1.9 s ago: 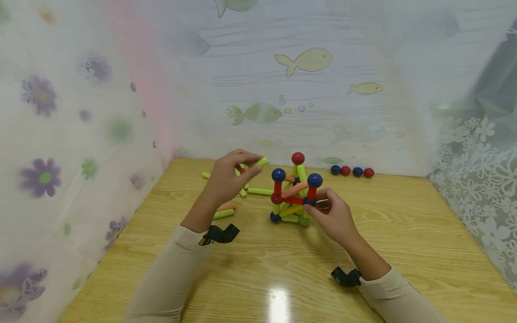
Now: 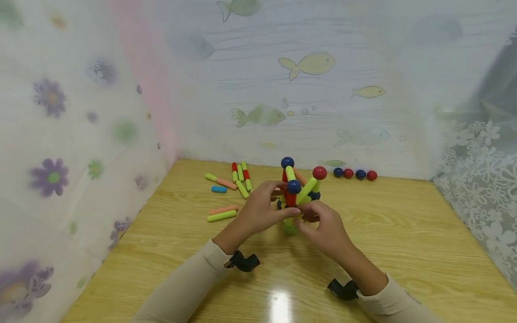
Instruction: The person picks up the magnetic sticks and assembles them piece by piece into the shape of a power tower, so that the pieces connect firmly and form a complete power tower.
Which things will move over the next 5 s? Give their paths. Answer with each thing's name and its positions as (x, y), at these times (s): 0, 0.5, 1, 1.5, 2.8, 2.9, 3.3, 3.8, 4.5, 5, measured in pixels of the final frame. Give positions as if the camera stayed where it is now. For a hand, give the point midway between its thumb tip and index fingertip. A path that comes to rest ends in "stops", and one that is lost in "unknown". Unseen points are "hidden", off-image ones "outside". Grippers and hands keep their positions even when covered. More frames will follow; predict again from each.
magnetic stick and ball tower: (296, 200) (296, 205) (297, 205) (294, 204) (296, 207) (296, 206) (299, 210) (302, 208) (302, 214) (302, 214)
short lime magnetic stick: (290, 173) (291, 172) (292, 172) (290, 172) (291, 170) (292, 171) (293, 176) (311, 177) stops
short blue magnetic stick: (219, 189) (219, 189) (218, 189) (269, 162) (300, 184) (299, 184) (303, 190) (296, 182) stops
short lime magnetic stick: (211, 178) (211, 178) (211, 178) (211, 178) (211, 178) (211, 178) (211, 178) (211, 178) (211, 178) (212, 189)
left hand: (292, 198) (267, 191) (220, 189) (264, 164) (299, 186) (296, 183) (284, 206) (295, 205) (210, 180) (212, 188)
right hand: (294, 216) (312, 201) (310, 204) (309, 207) (308, 208) (307, 208) (311, 215) (304, 219) (312, 210) (312, 210)

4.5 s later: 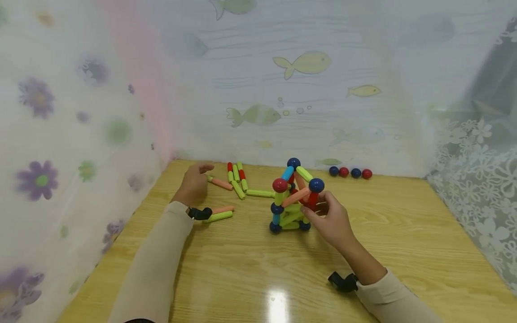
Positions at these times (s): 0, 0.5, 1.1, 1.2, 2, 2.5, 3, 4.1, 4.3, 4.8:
short lime magnetic stick: (209, 178) (208, 182) (271, 162) (287, 168) (298, 188) stops
left hand: (208, 174) (210, 182) (272, 162) (288, 169) (306, 191) (292, 184) (247, 186) (227, 182) (226, 182) (219, 185)

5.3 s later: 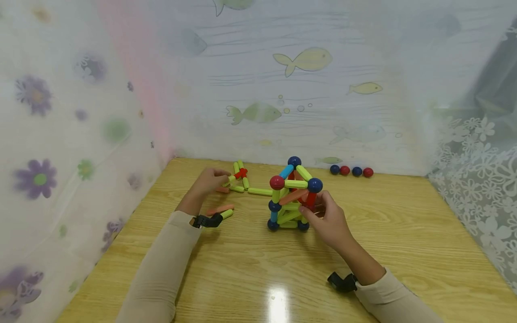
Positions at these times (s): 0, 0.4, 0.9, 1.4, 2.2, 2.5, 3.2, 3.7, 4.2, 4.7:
short lime magnetic stick: (230, 179) (241, 200) (237, 189) (238, 190) (248, 175) (253, 168) (270, 161) stops
short red magnetic stick: (241, 174) (251, 201) (248, 193) (250, 195) (262, 208) stops
blue magnetic ball: (334, 170) (334, 170) (334, 170) (334, 170) (334, 170) (334, 170) (334, 170) (333, 167) (330, 176) (299, 132)
left hand: (228, 177) (240, 198) (238, 187) (243, 194) (245, 193) (257, 169) (272, 170) (271, 174) (272, 170) (271, 167)
right hand: (302, 203) (301, 202) (299, 198) (298, 198) (299, 198) (299, 198) (312, 188) (331, 170) (326, 173) (298, 132)

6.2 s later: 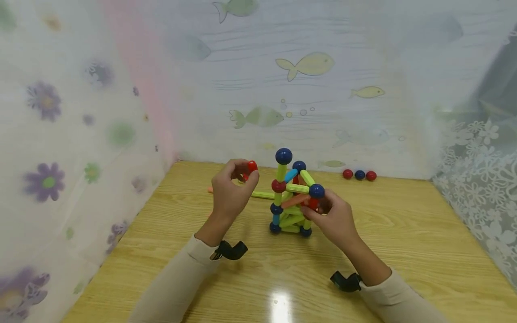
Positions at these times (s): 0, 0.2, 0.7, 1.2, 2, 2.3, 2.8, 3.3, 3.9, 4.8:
short lime magnetic stick: (308, 178) (303, 182) hidden hidden (307, 191) (309, 191) (307, 191) (305, 191) (300, 189) (300, 189)
short blue magnetic stick: (291, 175) (290, 174) (283, 176) (283, 176) (294, 181) (298, 181) (291, 182) (305, 179) (311, 179) (311, 181)
short lime magnetic stick: (298, 188) (293, 192) hidden hidden hidden hidden hidden hidden (292, 176) (292, 177)
short lime magnetic stick: (281, 172) (274, 167) (266, 168) (267, 168) (277, 168) (281, 168) (280, 168) (290, 155) (303, 155) (303, 155)
short red magnetic stick: (251, 168) (281, 182) (296, 190) (296, 187) (298, 194) (299, 193) (300, 193) (290, 185) (281, 173) (280, 172)
blue magnetic ball: (284, 156) (275, 154) (268, 151) (269, 152) (279, 153) (282, 151) (282, 151) (291, 143) (306, 141) (306, 141)
red magnetic ball: (348, 174) (348, 174) (348, 174) (348, 174) (344, 178) (328, 159) (303, 177) (289, 168) (280, 156) (280, 156)
left hand: (257, 172) (281, 182) (297, 194) (297, 198) (300, 203) (301, 204) (302, 203) (291, 193) (269, 182) (244, 189)
right hand: (302, 204) (295, 211) (294, 212) (344, 179) (338, 177) (328, 159) (306, 174) (314, 183) (314, 192) (315, 192)

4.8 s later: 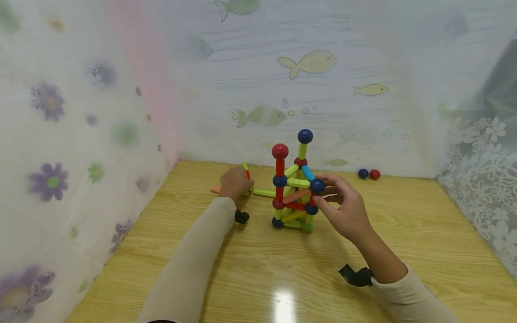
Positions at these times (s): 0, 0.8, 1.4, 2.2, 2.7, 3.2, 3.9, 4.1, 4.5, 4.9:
short lime magnetic stick: (250, 184) (250, 152) (313, 176) (315, 180) stops
blue magnetic ball: (364, 173) (364, 173) (364, 173) (364, 173) (363, 174) (360, 185) (327, 160) (321, 164) stops
left hand: (246, 184) (248, 146) (312, 176) (273, 169) (278, 173) (278, 173) (277, 173) (277, 173) (260, 174) (228, 216)
right hand: (313, 187) (313, 189) (310, 192) (346, 182) (361, 179) (354, 184) (328, 161) (322, 164) (311, 185) (310, 188)

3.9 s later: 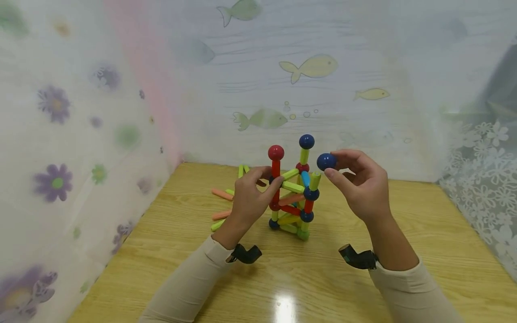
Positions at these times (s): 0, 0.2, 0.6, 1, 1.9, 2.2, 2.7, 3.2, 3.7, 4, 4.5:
short lime magnetic stick: (290, 174) (290, 174) (290, 174) (290, 174) (290, 174) hidden hidden hidden hidden hidden (303, 175)
short lime magnetic stick: (305, 156) (305, 156) (305, 156) (305, 156) (305, 156) (305, 156) (305, 156) (305, 156) (305, 156) (308, 158) (320, 168)
short red magnetic stick: (275, 169) (275, 169) (275, 169) (275, 169) (275, 169) (275, 169) (275, 169) (275, 169) (275, 169) (278, 170) (292, 152)
blue magnetic ball: (306, 142) (306, 142) (306, 142) (306, 142) (306, 142) (306, 142) (306, 142) (306, 142) (306, 142) (310, 144) (322, 153)
red magnetic ball: (276, 153) (276, 153) (276, 153) (276, 153) (276, 153) (276, 153) (276, 153) (276, 153) (276, 153) (280, 153) (293, 142)
short lime magnetic stick: (315, 181) (315, 181) (315, 181) (315, 181) (315, 181) (315, 181) (315, 181) (315, 181) (315, 181) (312, 185) (286, 179)
blue magnetic ball: (326, 162) (320, 166) (319, 167) (319, 167) (319, 167) (319, 167) (319, 167) (319, 167) (319, 167) (314, 169) (285, 162)
long lime magnetic stick: (217, 225) (217, 225) (217, 225) (226, 223) (257, 187) (286, 177) (304, 183) (294, 176) (294, 176) (293, 177) hidden
left hand: (278, 176) (278, 175) (261, 176) (229, 217) (253, 192) (281, 179) (295, 182) (279, 170) (278, 177) (275, 185) (290, 187)
right hand: (327, 164) (321, 167) (310, 187) (310, 190) (304, 194) (305, 193) (315, 192) (314, 182) (310, 189) (308, 196) (304, 198)

